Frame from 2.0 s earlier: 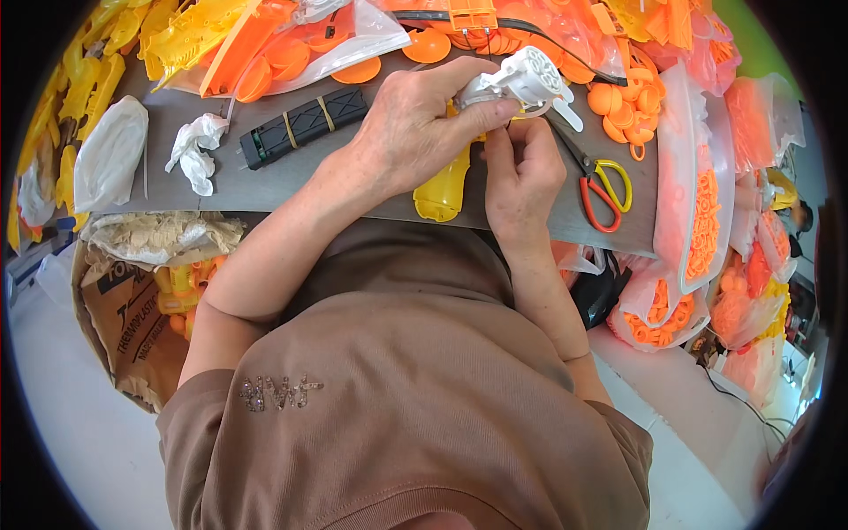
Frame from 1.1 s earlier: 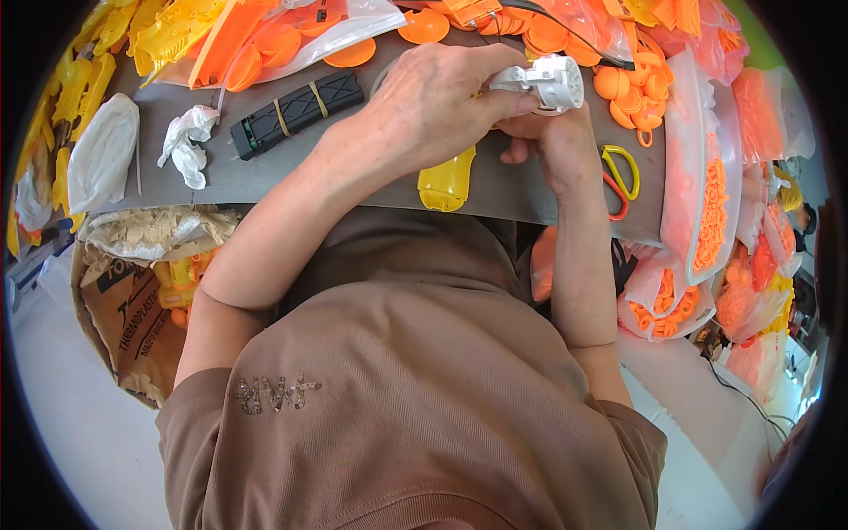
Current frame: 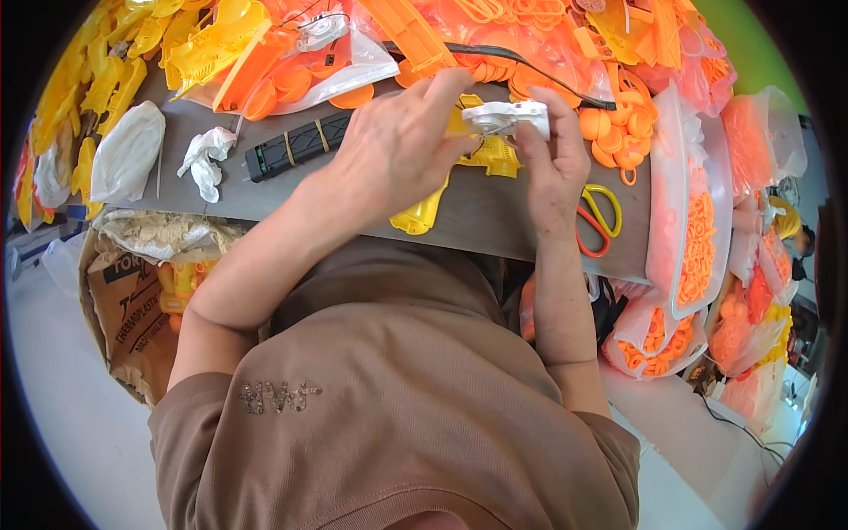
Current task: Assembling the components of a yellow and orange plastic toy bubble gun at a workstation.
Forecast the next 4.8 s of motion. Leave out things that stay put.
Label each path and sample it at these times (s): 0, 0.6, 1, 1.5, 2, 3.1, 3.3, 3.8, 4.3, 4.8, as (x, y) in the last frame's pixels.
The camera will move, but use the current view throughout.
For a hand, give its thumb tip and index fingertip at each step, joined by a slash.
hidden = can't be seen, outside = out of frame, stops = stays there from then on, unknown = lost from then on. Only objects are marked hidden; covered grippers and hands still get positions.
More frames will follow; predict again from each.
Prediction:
white bubble mechanism with clear tube: (507, 119) (515, 121) (516, 128) (493, 131) (498, 125) (505, 121) (504, 122) (483, 110) (479, 109) (459, 99)
orange battery compartment: (411, 33) (406, 83) (403, 120) (392, 136) (415, 113) (427, 143) (423, 146) (389, 148) (386, 150) (388, 166)
left hand: (468, 143)/(464, 89) (441, 55)/(467, 41) (397, 135)/(417, 91) (414, 154)/(421, 104) (429, 126)/(431, 93) (441, 118)/(457, 89) (435, 121)/(449, 91) (399, 119)/(415, 89) (393, 123)/(411, 97) (429, 126)/(420, 112)
right hand: (518, 124)/(529, 91) (541, 126)/(541, 95) (541, 136)/(546, 108) (500, 145)/(519, 126) (508, 143)/(523, 125) (521, 140)/(528, 121) (519, 141)/(527, 121) (503, 126)/(501, 109) (501, 122)/(497, 110) (463, 113)/(457, 94)

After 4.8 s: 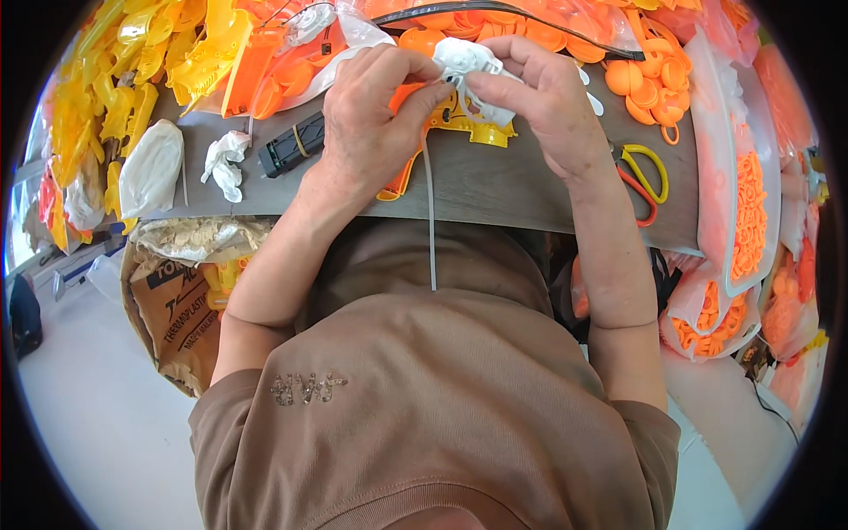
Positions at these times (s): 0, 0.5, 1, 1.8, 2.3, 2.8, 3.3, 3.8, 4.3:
white bubble mechanism with clear tube: (466, 64) (467, 69) (491, 90) (451, 57) (433, 59) (422, 61) (511, 81) (501, 69) (500, 59)
yellow gun shell half, open side: (448, 117) (448, 117) (448, 117) (472, 98) (448, 99) (434, 111) (480, 111) (464, 100) (443, 88)
orange battery compartment: (403, 143) (403, 143) (403, 143) (409, 163) (393, 166) (382, 170) (418, 163) (432, 146) (434, 113)
left hand: (441, 97)/(426, 83) (445, 115)/(453, 103) (450, 101)/(487, 58) (432, 93)/(438, 32) (409, 98)/(413, 39) (405, 105)/(409, 37) (489, 92)/(509, 60) (436, 93)/(466, 57) (441, 180)/(451, 153)
right hand: (470, 77)/(464, 59) (467, 74)/(467, 57) (475, 97)/(468, 50) (465, 109)/(485, 14) (445, 147)/(489, 42) (408, 151)/(477, 38) (500, 126)/(524, 50) (460, 257)/(445, 241) (576, 235)/(568, 209)

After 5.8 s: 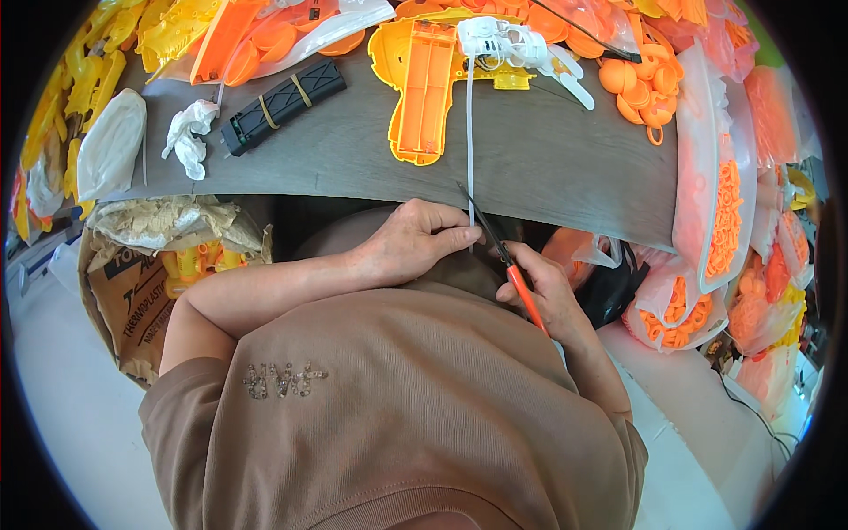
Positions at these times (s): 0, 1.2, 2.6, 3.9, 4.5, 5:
scissors with red and yellow handles: (514, 272) (617, 160) (648, 165) stops
translucent round cap: hidden hidden hidden (566, 110) (549, 115) (535, 116)
left hand: (474, 235)/(475, 243) (91, 147)/(84, 139) (518, 141)/(529, 127) (528, 118)/(527, 111) (520, 114)/(528, 110) (506, 113)/(526, 73)
right hand: (488, 296)/(493, 246) (625, 179)/(625, 146) (730, 168)/(730, 160) (575, 130)/(561, 79) (531, 139)/(561, 90) (521, 136)/(561, 78)

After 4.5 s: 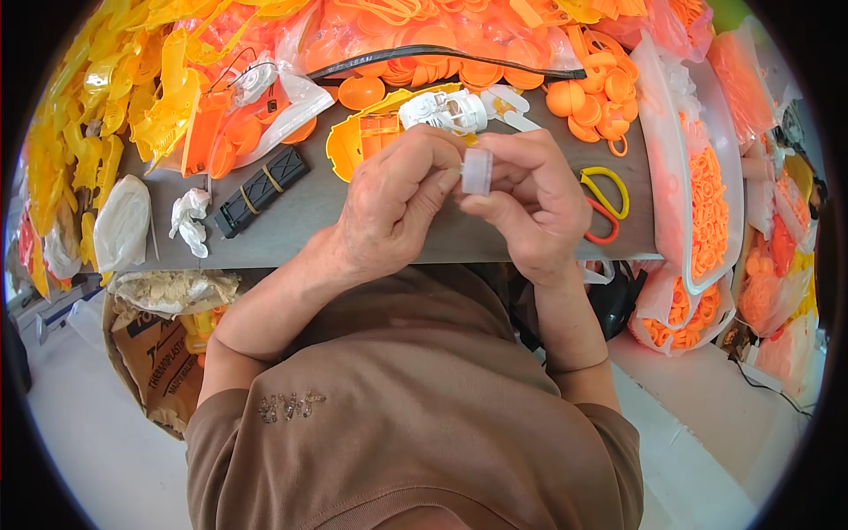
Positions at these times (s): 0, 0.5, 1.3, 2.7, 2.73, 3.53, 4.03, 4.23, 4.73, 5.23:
yellow gun shell half, open side: (368, 135) (368, 135) (368, 135) (368, 135) (368, 135) (385, 166) stops
orange battery compartment: (378, 134) (378, 134) (378, 134) (378, 134) (378, 134) (357, 197) stops
translucent round cap: (477, 171) (462, 178) (471, 198) (456, 153) (456, 155) (447, 135) stops
left hand: (452, 175)/(456, 172) (436, 180)/(451, 136) (458, 207)/(499, 147) (445, 165)/(458, 132) (446, 166)/(461, 134) (434, 140)/(457, 125) (431, 132)/(448, 114) (434, 128)/(451, 112) (433, 132)/(454, 116) (427, 139)/(457, 117)
right hand: (465, 196)/(484, 144) (457, 195)/(472, 139) (479, 200)/(477, 192) (470, 157)/(474, 163) (473, 158)/(478, 160) (475, 162)/(456, 136) (467, 166)/(452, 130) (464, 169)/(452, 128) (465, 171)/(453, 128) (466, 178)/(456, 128)

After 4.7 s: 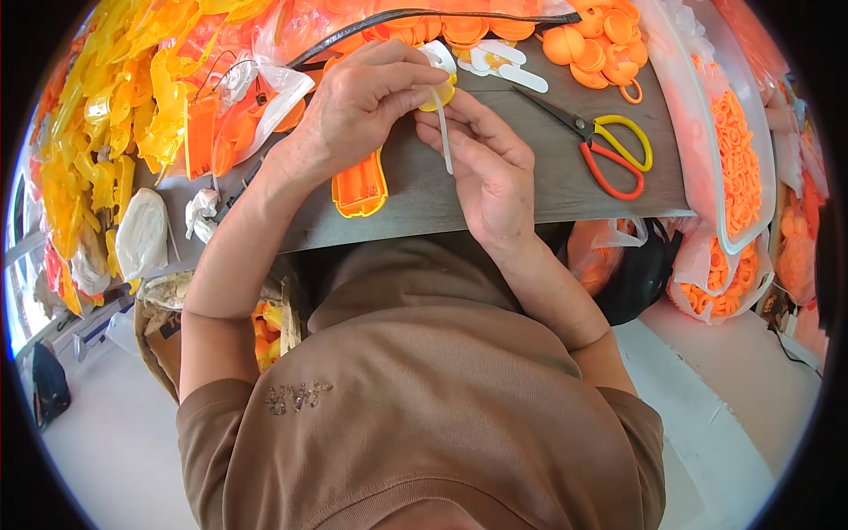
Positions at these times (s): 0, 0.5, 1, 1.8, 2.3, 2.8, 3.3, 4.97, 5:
yellow gun shell half, open side: (380, 143) (380, 140) (402, 121) stops
orange battery compartment: (359, 176) (354, 175) (390, 176) (398, 152) stops
translucent round cap: (435, 93) (431, 92) (452, 102) (472, 110) stops
orange ring trigger: hidden hidden hidden hidden hidden (447, 219) (447, 140) stops
left hand: (421, 96)/(440, 77) (416, 105)/(443, 76) (398, 126)/(423, 76) (406, 179)/(391, 113) (404, 173)/(385, 107) (452, 215)/(446, 187) (408, 159)/(397, 120) (265, 207)/(237, 175) (263, 205)/(233, 173)
right hand: (460, 131)/(443, 89) (462, 138)/(446, 89) (447, 106)/(475, 85) (737, 125)/(739, 121) (723, 137)/(727, 139) (469, 214)/(462, 203) (458, 175)/(450, 155) (424, 243)/(414, 178) (422, 242)/(411, 179)

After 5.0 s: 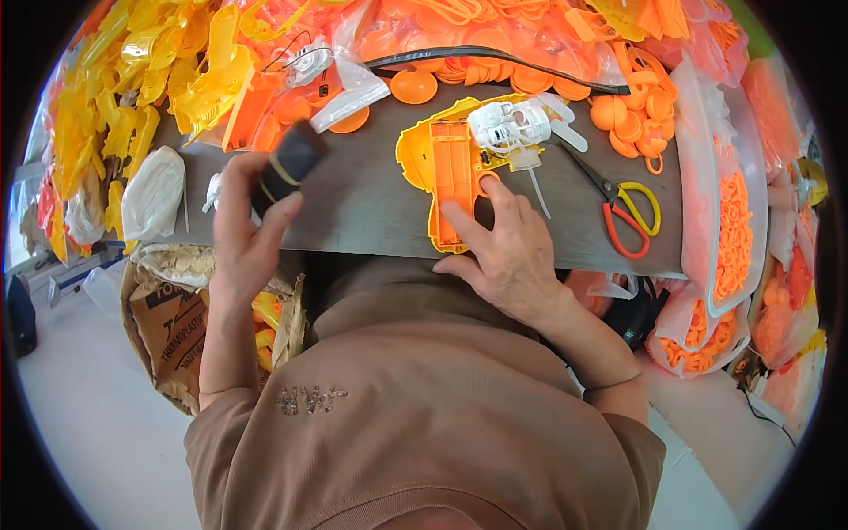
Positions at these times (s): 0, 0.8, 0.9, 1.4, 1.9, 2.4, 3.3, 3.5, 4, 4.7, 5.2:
orange ring trigger: (486, 180) (478, 182) (477, 182) (463, 191) (451, 195) (457, 185) (439, 175) (452, 164) (489, 166) (489, 166) hidden
black battery pack with rubber bands: (285, 170) (420, 59) (426, 67) (407, 83) (413, 88) (413, 86) (332, 68) (343, 171) (320, 159) (280, 174) (280, 174)
left hand: (301, 198)/(277, 158) (442, 102)/(427, 52) (443, 113)/(429, 59) (418, 132)/(389, 77) (405, 128)/(366, 78) (409, 129)/(379, 73) (304, 118)/(289, 68) (301, 203)/(300, 153) (289, 171)/(285, 155) (284, 141)/(255, 108) (438, 215)/(416, 97)
right hand: (446, 266)/(452, 206) (445, 254)/(445, 207) (445, 254)/(444, 207) (439, 261)/(439, 213) (437, 256)/(438, 210) (432, 253)/(437, 207) (423, 238)/(426, 200) (422, 236)/(436, 189) (530, 96)/(544, 63) outside (447, 243)/(430, 249)

